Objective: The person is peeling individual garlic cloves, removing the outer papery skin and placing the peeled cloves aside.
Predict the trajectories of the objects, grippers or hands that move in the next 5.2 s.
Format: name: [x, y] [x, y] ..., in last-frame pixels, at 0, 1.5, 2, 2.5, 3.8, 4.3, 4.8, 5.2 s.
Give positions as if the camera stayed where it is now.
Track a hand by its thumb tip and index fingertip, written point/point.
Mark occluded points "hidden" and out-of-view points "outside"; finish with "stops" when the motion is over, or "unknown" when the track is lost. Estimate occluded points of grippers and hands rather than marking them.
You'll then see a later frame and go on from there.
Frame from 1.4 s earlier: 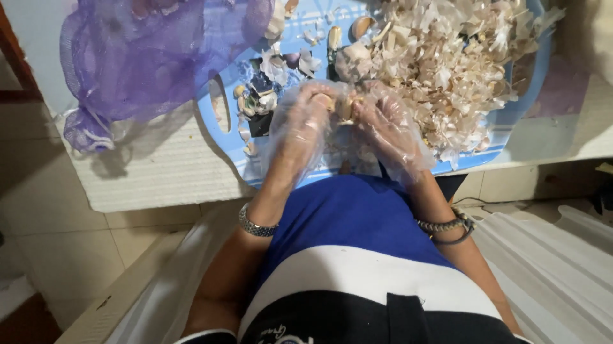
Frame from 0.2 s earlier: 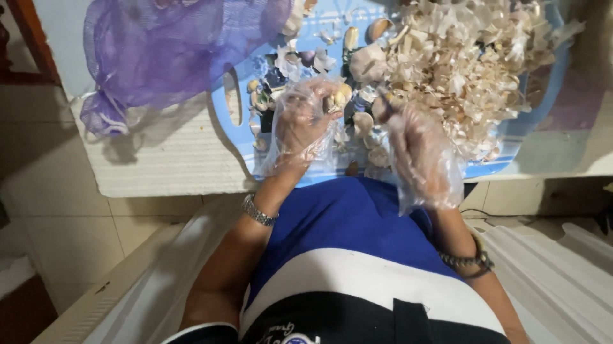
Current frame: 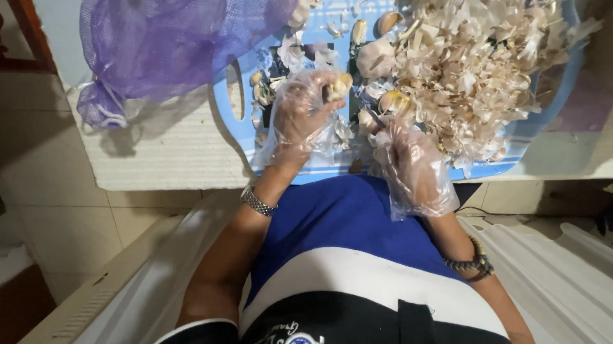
small paring knife: [374, 117] [349, 93] [345, 95] [345, 93] [352, 101] [349, 117] [348, 129] [312, 117]
whole white garlic bulb: [375, 59] [375, 59] [375, 59] [375, 59] [375, 59] [375, 59] [311, 35] [257, 113]
yellowish cluster of garlic cloves: [339, 87] [330, 64] [332, 73] [331, 77] [348, 88] [343, 90] [334, 94] [334, 94]
plump pale garlic clove: [367, 119] [373, 91] [379, 92] stops
left hand: [338, 104]/[326, 82] [332, 81]/[329, 52] [328, 82]/[330, 52] [333, 86]/[314, 40] [330, 94]/[330, 69] [389, 76]/[392, 48] [338, 33]/[338, 14] [263, 111]/[257, 97]
right hand: [376, 134]/[374, 140] [360, 129]/[362, 120] [356, 115]/[347, 124] [351, 109]/[353, 118] [357, 114]/[355, 132] [405, 137]/[409, 163] [392, 143]/[378, 135] [327, 135]/[330, 127]

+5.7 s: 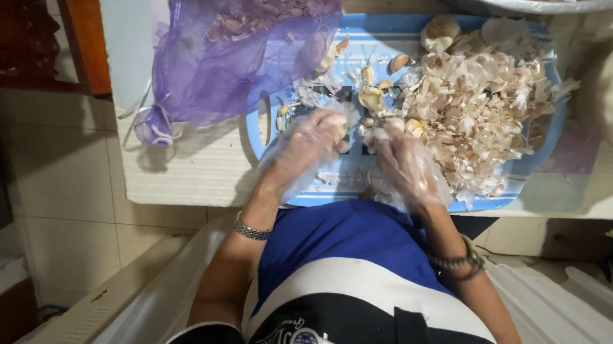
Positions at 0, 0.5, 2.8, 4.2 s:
small paring knife: [351, 144] [377, 143] [359, 104] hidden
purple mesh bag: [235, 57] [235, 57] [235, 57] [254, 36]
whole white garlic bulb: [334, 126] [346, 119] [358, 134] [355, 146]
left hand: [335, 123]/[342, 109] [353, 130]/[352, 96] [340, 153]/[350, 138] [222, 104]/[235, 96]
right hand: [375, 140]/[377, 145] [387, 162]/[383, 156] [353, 139]/[359, 116] [353, 159]/[362, 129]

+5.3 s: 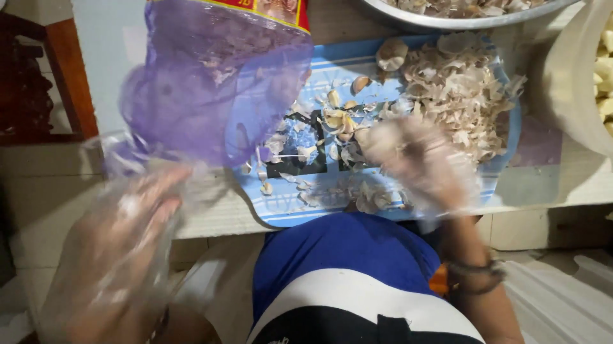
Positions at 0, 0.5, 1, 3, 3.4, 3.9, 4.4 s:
small paring knife: hidden hidden hidden [343, 168] [372, 159] [357, 167] [353, 176]
purple mesh bag: [220, 81] [217, 129] stops
whole white garlic bulb: [372, 140] [320, 161] [320, 161] [330, 151] [337, 165] [342, 175] [341, 178]
yellow-pink garlic piece: hidden [383, 143] hidden [369, 135] stops
left hand: [163, 214]/[179, 171] [302, 176]/[296, 141] [305, 159]/[315, 133] [343, 163]/[322, 141] [356, 179]/[343, 143] [345, 195]/[348, 173] [351, 200]/[357, 184]
right hand: [381, 139]/[380, 125] [383, 158]/[378, 142] [358, 154]/[363, 138] [347, 179]/[361, 198] [348, 182]/[357, 177] [363, 193]/[363, 193] [356, 189]/[353, 183]

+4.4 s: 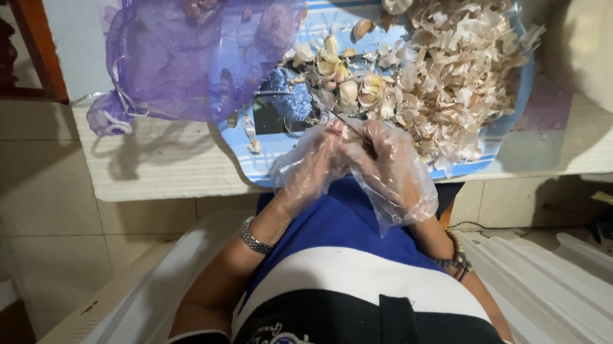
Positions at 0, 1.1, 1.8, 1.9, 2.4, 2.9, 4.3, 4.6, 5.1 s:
small paring knife: [351, 128] hidden [349, 112] [349, 112] [365, 123] [353, 128] [353, 133] [353, 132] [355, 124]
whole white garlic bulb: [337, 131] [324, 134] [339, 124] [337, 124] [326, 113] [332, 114] stops
left hand: [347, 159]/[355, 138] [320, 129]/[341, 129] [342, 124]/[340, 106] [344, 123]/[344, 106] [319, 107]/[329, 89] [343, 121]/[334, 90] [350, 133]/[341, 107] [350, 131]/[343, 108] [348, 126]/[344, 102]
right hand: [353, 142]/[350, 136] [376, 204]/[364, 183] [351, 133]/[353, 129] [358, 132]/[357, 131] [377, 146]/[361, 129] [359, 148]/[343, 135] [353, 155]/[362, 160] [354, 133]/[365, 158] [357, 136]/[367, 140]

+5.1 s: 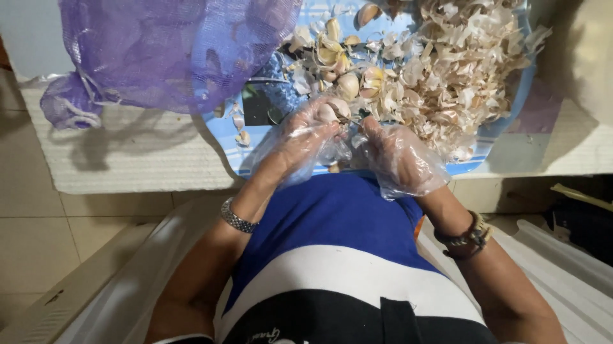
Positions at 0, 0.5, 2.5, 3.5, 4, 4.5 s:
small paring knife: [352, 120] [356, 119] [371, 96] [361, 90] [358, 86] [354, 82]
left hand: [347, 123]/[342, 97] [331, 125]/[332, 93] [330, 122]/[329, 104] [356, 123]/[354, 107] [315, 150]/[318, 147] [330, 86]/[342, 90]
right hand: [355, 133]/[362, 137] [376, 143]/[374, 138] [361, 113]/[375, 85] [352, 136]/[354, 116] [333, 129]/[337, 130] [348, 116]/[350, 104]

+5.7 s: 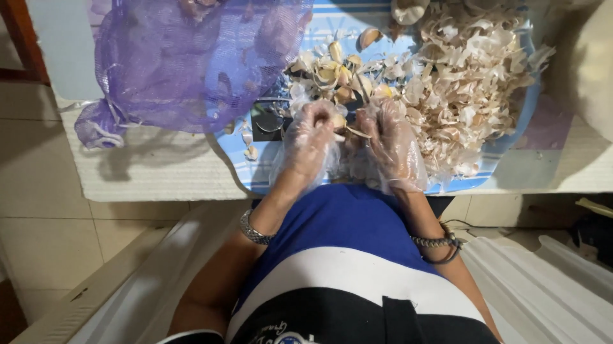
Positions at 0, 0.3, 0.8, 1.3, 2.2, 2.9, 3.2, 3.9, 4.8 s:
small paring knife: [364, 94] [393, 92] [385, 130] [390, 128] [362, 105] [376, 139] [397, 131] [411, 143] [403, 131]
small pinkish garlic clove: hidden hidden hidden hidden [304, 113] [364, 134] [386, 134] [402, 131] [401, 122]
left hand: [336, 117]/[332, 104] [342, 124]/[328, 101] [316, 122]/[323, 119] [287, 131]/[277, 132] [314, 123]/[303, 109] [374, 148]/[366, 116] [402, 139]/[391, 117] [408, 153]/[403, 114] [402, 133]/[396, 119]
right hand: [364, 119]/[366, 117] [393, 120]/[385, 119] [402, 138]/[392, 151] [392, 137]/[394, 152] [374, 133]/[367, 146] [385, 164]/[379, 129] [398, 157]/[383, 128] [415, 170]/[414, 129] [401, 167]/[395, 153]

